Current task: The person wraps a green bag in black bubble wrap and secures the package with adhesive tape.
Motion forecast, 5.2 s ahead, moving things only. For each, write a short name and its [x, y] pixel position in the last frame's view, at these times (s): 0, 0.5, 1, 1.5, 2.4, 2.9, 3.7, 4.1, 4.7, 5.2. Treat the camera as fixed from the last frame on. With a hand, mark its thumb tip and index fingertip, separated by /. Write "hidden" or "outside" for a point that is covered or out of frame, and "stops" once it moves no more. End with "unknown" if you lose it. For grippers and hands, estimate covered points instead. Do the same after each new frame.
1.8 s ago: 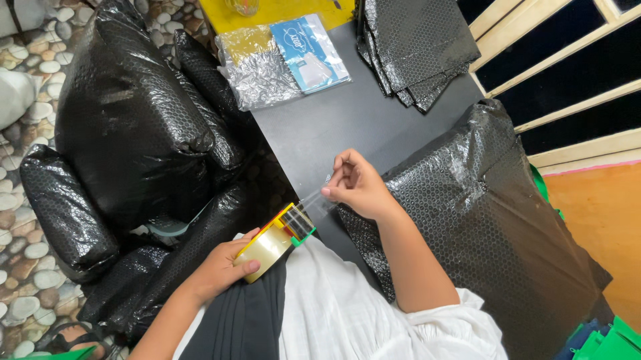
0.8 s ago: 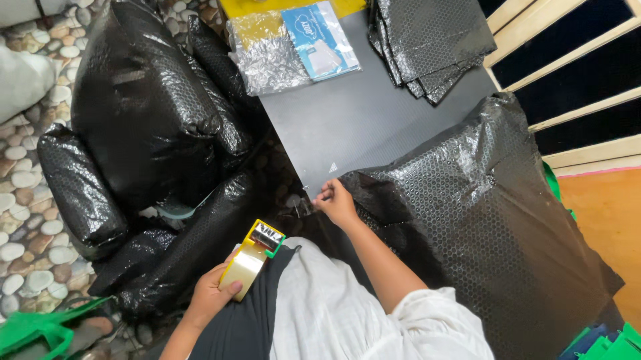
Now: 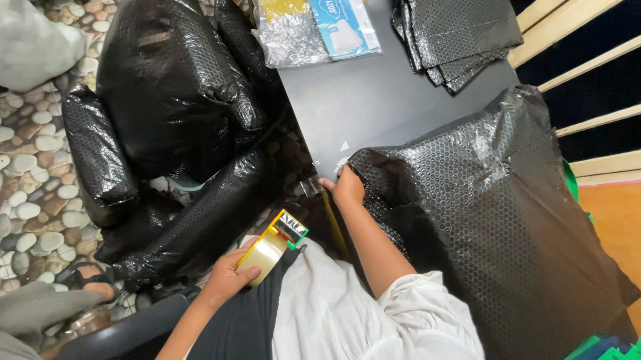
yellow tape dispenser with clear tape roll: [271, 247] [288, 251] [297, 254] [299, 258] [305, 261] [306, 258] [306, 260] [306, 258] [294, 256] [283, 237]
left hand: [260, 268]/[264, 250] [278, 270]/[281, 259] [287, 272]/[289, 260] [291, 274]/[287, 272] [299, 280]/[296, 273] [302, 279]/[290, 271] [300, 283]/[290, 271] [303, 281]/[296, 268] [293, 274]/[286, 263] [282, 261]/[273, 244]
right hand: [320, 180]/[340, 178] [328, 223]/[311, 218] [333, 234]/[325, 229] [334, 239]/[329, 233] [339, 240]/[335, 235] [346, 244]/[334, 236] [341, 240]/[337, 238] [344, 252]/[346, 250] [329, 256]/[331, 242] [312, 235]/[321, 211]

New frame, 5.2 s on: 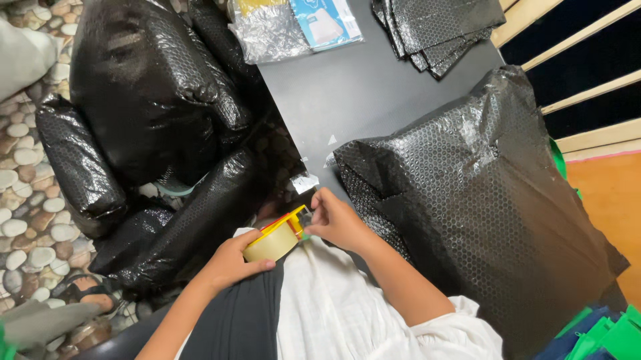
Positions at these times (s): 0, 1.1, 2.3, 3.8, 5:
yellow tape dispenser with clear tape roll: [276, 238] [250, 208] [232, 210] [242, 212] [248, 198]
strip of clear tape: hidden [297, 175] [293, 163] stops
left hand: [277, 262]/[268, 245] [239, 224]/[229, 221] [217, 221]/[223, 208] [234, 223]/[218, 227] [245, 201]/[229, 200]
right hand: [306, 234]/[313, 210] [308, 166]/[319, 149] [304, 161]/[309, 148] [277, 186]/[260, 177] [279, 184]/[278, 187]

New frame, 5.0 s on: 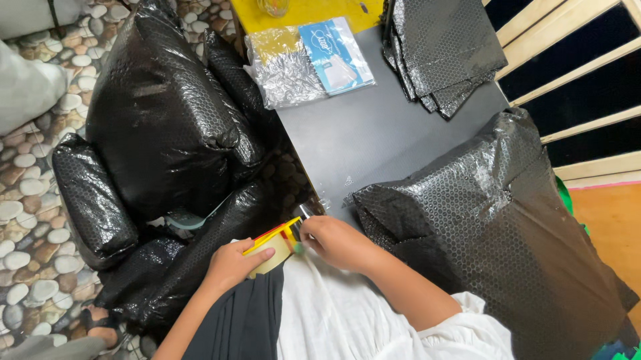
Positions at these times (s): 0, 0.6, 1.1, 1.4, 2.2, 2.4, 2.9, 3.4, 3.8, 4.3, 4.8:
yellow tape dispenser with clear tape roll: [272, 247] [273, 236] [268, 239] [269, 238] [240, 246] [250, 242] [262, 242] [276, 248] [285, 263] [302, 291] [302, 283]
strip of clear tape: hidden [314, 206] [314, 207] [312, 203] [311, 198] [302, 183] [303, 186] [312, 184] stops
left hand: [270, 252]/[252, 249] [266, 244]/[261, 247] [257, 254]/[255, 244] [257, 251]/[257, 243] [221, 259]/[232, 257] [232, 255]/[241, 254] [244, 254]/[249, 239] [261, 256]/[265, 241] [272, 271]/[273, 252] [290, 302]/[285, 296] [294, 293]/[288, 283]
right hand: [307, 240]/[307, 243] [317, 219]/[328, 199] [323, 204]/[330, 183] [320, 197]/[329, 176] [320, 195]/[331, 188] [315, 184]/[320, 173] [314, 186]/[325, 168] [311, 215]/[297, 205] [325, 245]/[314, 239] [342, 281]/[339, 277] [360, 283]/[356, 290]

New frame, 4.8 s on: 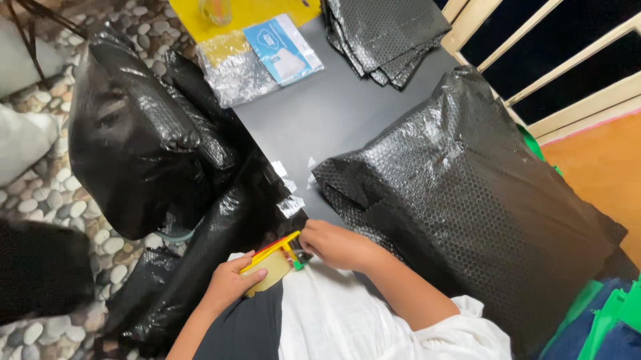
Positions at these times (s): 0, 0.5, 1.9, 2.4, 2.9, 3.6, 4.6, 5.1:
yellow tape dispenser with clear tape roll: [273, 263] [252, 236] [243, 204] [224, 213] [209, 217] [187, 228] [204, 217] [215, 210]
strip of clear tape: hidden hidden [281, 165] [252, 165] [245, 178] [244, 191] [260, 154] [250, 144]
left hand: [265, 272]/[261, 265] [245, 241]/[240, 230] [226, 215]/[235, 206] [207, 227]/[216, 213] [188, 234]/[203, 231] [168, 248]/[185, 241] [184, 231]/[197, 226] [197, 224]/[210, 216]
right hand: [319, 247]/[314, 253] [277, 219]/[280, 202] [295, 158]/[303, 139] [266, 157]/[280, 138] [250, 170]/[260, 156] [254, 186]/[267, 173] [269, 157]/[273, 140] [243, 147]/[233, 141]

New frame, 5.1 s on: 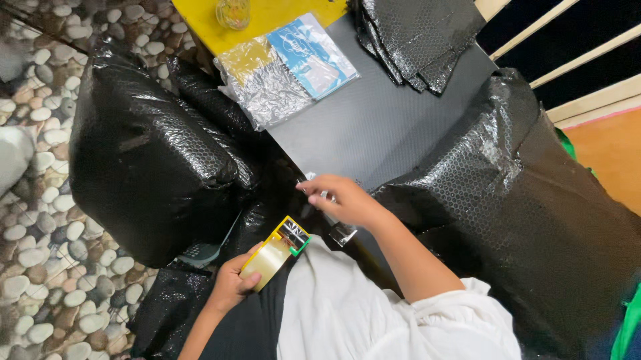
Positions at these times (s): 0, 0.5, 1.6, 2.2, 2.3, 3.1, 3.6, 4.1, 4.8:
left hand: [260, 273]/[265, 258] [269, 274]/[272, 259] [271, 277]/[250, 277] [269, 279]/[269, 267] [269, 280]/[266, 269] [261, 273]/[264, 253] [260, 272]/[263, 252] [265, 276]/[265, 267] [267, 279]/[264, 264]
right hand: [312, 195]/[298, 187] [310, 233]/[297, 227] [311, 235]/[307, 235] [304, 235]/[306, 234] [308, 231]/[310, 233] [311, 243]/[301, 236] [304, 243]/[299, 236] [305, 233]/[296, 228] [300, 233]/[304, 234]

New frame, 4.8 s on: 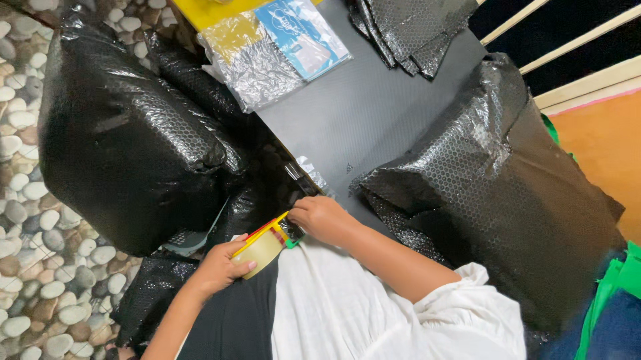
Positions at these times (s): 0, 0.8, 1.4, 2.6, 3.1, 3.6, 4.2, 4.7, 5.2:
strip of clear tape: hidden hidden hidden hidden hidden hidden hidden [309, 205] [295, 209]
left hand: [258, 264]/[255, 250] [261, 263]/[256, 249] [260, 261]/[256, 249] [259, 262]/[257, 248] [261, 261]/[259, 248] [261, 254]/[260, 242] [263, 250]/[253, 252] [253, 253]/[245, 241] [242, 267]/[243, 257]
right hand: [292, 218]/[296, 219] [282, 224]/[284, 223] [282, 224]/[282, 221] [293, 220]/[279, 211] [297, 232]/[291, 221] [287, 231]/[286, 207] [290, 224]/[292, 207] [320, 196]/[332, 174] [305, 197]/[318, 181]

